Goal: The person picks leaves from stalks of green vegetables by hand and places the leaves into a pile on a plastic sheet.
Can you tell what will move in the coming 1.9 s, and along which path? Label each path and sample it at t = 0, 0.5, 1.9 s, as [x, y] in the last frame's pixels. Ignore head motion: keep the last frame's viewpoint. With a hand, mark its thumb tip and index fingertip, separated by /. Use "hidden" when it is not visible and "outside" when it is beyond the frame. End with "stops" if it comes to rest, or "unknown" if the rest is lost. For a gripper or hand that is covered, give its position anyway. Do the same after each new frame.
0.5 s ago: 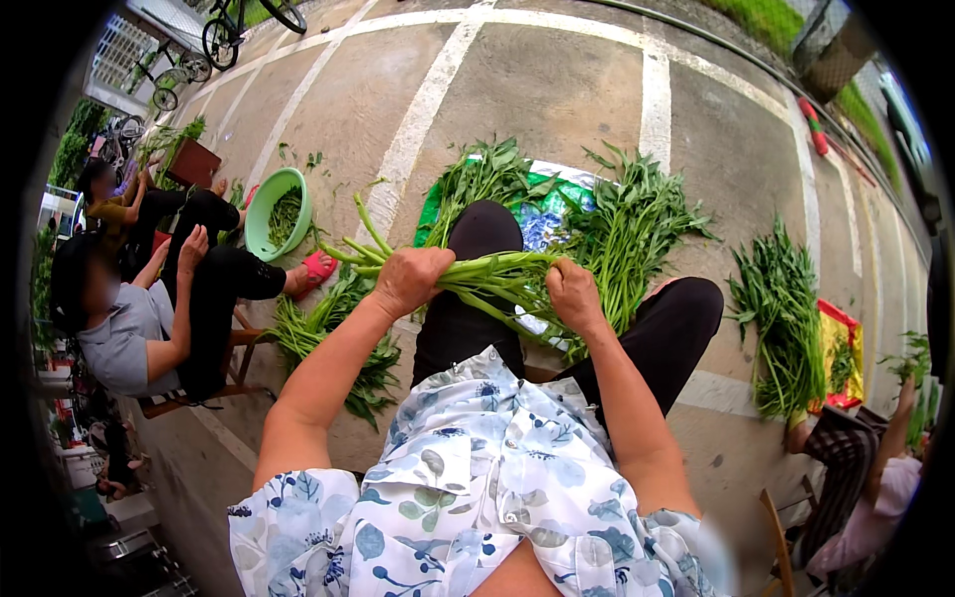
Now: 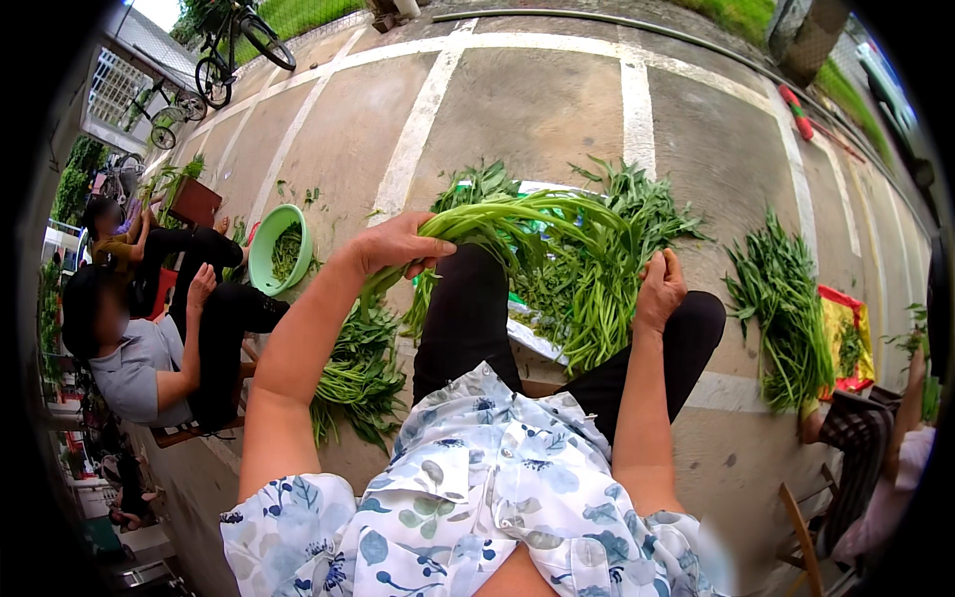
bunch of green vegetable stalks: [477, 219] [462, 141] [538, 239]
left hand: [452, 251]/[450, 245] [460, 118]/[481, 122] [560, 262]/[567, 261]
right hand: [657, 254]/[663, 245] [589, 280]/[592, 266] [547, 304]/[546, 293]

